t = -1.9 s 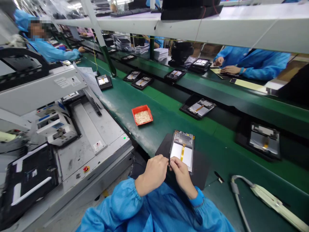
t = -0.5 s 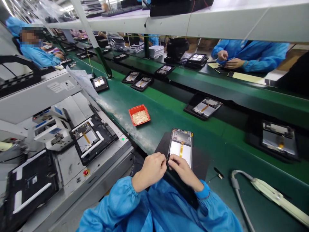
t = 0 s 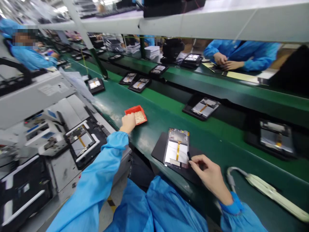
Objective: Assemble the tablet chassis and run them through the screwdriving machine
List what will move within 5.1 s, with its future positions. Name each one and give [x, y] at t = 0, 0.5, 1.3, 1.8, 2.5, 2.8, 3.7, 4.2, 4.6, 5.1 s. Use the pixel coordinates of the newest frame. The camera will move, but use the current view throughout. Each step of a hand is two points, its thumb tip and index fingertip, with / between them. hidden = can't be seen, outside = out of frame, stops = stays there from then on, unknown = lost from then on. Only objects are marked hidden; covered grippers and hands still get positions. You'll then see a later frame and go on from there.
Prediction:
small black part with thin wire: [189, 157] [178, 168] [177, 167] stops
left hand: [134, 117]/[133, 118] [144, 141]/[148, 143] [170, 176]/[176, 169] [164, 170]/[170, 165] [168, 166]/[165, 163] [166, 166]/[163, 163] [166, 166]/[164, 164] [166, 172]/[174, 168] [169, 175]/[176, 169] [166, 166]/[164, 166]
right hand: [191, 163]/[193, 164] [183, 173]/[178, 172] [187, 178]/[178, 167] [201, 175]/[192, 166] [194, 173]/[191, 164] [195, 173]/[191, 164] [177, 167]/[176, 169] [177, 168]/[176, 169] [181, 172]/[174, 168] [190, 173]/[181, 167]

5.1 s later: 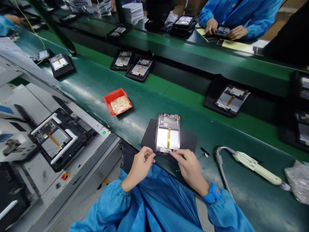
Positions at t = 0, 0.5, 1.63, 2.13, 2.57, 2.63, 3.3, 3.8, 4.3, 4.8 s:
open tablet chassis with orange ribbon cable: [168, 133] [172, 137] outside outside outside outside outside stops
open tablet chassis with orange ribbon cable: [52, 138] [52, 138] [48, 130] [41, 115] [62, 84] [66, 84] [138, 109] [161, 143] [147, 125] [149, 87]
open tablet chassis with orange ribbon cable: [141, 68] [141, 68] [141, 68] [141, 68] [141, 68] [141, 68] [141, 68] [141, 68] [163, 66] [164, 64]
left hand: [155, 154]/[154, 155] [156, 146]/[154, 142] outside/[21, 217] [18, 170]/[31, 170] unknown
right hand: [181, 158]/[171, 153] [183, 159]/[179, 149] [34, 142]/[25, 133] [37, 112]/[39, 108] [58, 77]/[57, 61] [63, 77]/[61, 60] [140, 103]/[138, 88] [162, 124]/[162, 114] [165, 78]/[162, 70] [170, 70]/[165, 65]

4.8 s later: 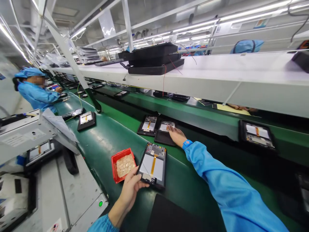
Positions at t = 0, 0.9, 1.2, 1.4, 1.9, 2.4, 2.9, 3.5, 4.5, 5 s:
open tablet chassis with orange ribbon cable: [153, 165] [171, 164] stops
open tablet chassis with orange ribbon cable: [167, 128] [201, 202] outside [173, 231] [173, 231] [173, 231] [173, 231] [173, 231] [174, 229] [175, 226]
left hand: [142, 174]/[145, 167] [172, 220]/[173, 222] outside outside outside outside outside outside [129, 221]/[134, 219] outside
right hand: [173, 133]/[168, 128] outside outside outside outside outside outside outside outside outside

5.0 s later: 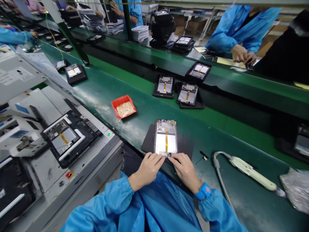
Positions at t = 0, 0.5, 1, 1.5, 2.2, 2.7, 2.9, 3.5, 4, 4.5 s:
open tablet chassis with orange ribbon cable: [63, 137] [63, 137] [63, 137] [63, 137] [63, 137] [63, 137] [60, 130] [64, 115] [102, 91] [164, 124]
open tablet chassis with orange ribbon cable: [166, 137] [166, 138] [167, 138] [166, 138] [166, 139] outside outside outside [25, 140] [49, 99]
left hand: [158, 164]/[166, 158] [152, 161]/[161, 156] [156, 163]/[165, 157] [160, 166]/[166, 158] [164, 152]/[162, 151] [53, 194]/[66, 195] [26, 219]/[44, 212] [33, 165]/[41, 169] [54, 151]/[55, 145] [108, 149]/[112, 139]
right hand: [173, 162]/[167, 158] [173, 161]/[167, 158] [172, 161]/[165, 158] [177, 162]/[167, 156] [184, 158]/[178, 152] [77, 131]/[72, 129] [44, 140]/[40, 131] [56, 114]/[55, 108] [90, 84]/[94, 69] [161, 122]/[159, 109]

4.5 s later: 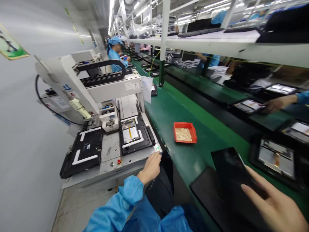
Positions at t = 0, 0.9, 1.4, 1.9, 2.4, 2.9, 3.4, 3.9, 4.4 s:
open tablet chassis with orange ribbon cable: [237, 184] [233, 193] [232, 206] [224, 204] [223, 203] [225, 203] [206, 184] [200, 182] [199, 183]
open tablet chassis with orange ribbon cable: [277, 159] [277, 159] [277, 159] [297, 164] outside outside outside [258, 228] [258, 228]
left hand: [154, 164]/[160, 158] [156, 159]/[160, 155] [218, 218]/[220, 209] [222, 221]/[221, 209] [223, 219]/[220, 207] [223, 219]/[222, 208] [202, 205]/[203, 193] [193, 198]/[195, 189] [190, 194]/[194, 188]
right hand: [242, 182]/[241, 165] [236, 204]/[239, 190] [238, 200]/[243, 187] unknown

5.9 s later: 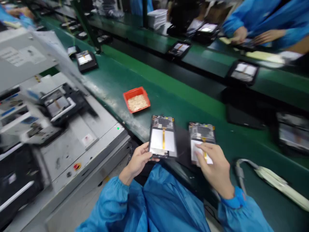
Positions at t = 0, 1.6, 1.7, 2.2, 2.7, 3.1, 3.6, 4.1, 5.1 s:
open tablet chassis with orange ribbon cable: [163, 136] [273, 114] stops
open tablet chassis with orange ribbon cable: [203, 143] [216, 157] [220, 156] [188, 149] [186, 144] stops
small black part with thin wire: hidden [146, 116] [146, 116] [146, 116] [146, 116] [154, 126] [167, 141] [169, 143] [171, 152]
left hand: [153, 154]/[156, 145] [198, 169]/[186, 158] [196, 167]/[186, 157] [174, 159]/[170, 151] [160, 156]/[163, 154] [155, 116]/[159, 115] [179, 133]/[173, 135] [180, 142]/[179, 145] [175, 155]/[178, 157]
right hand: [196, 153]/[193, 146] [225, 170]/[220, 169] [228, 168]/[220, 168] [204, 169]/[197, 162] [220, 165]/[218, 162] [204, 155]/[200, 152] [179, 148]/[177, 144] [189, 151]/[185, 149] [181, 157]/[179, 154]

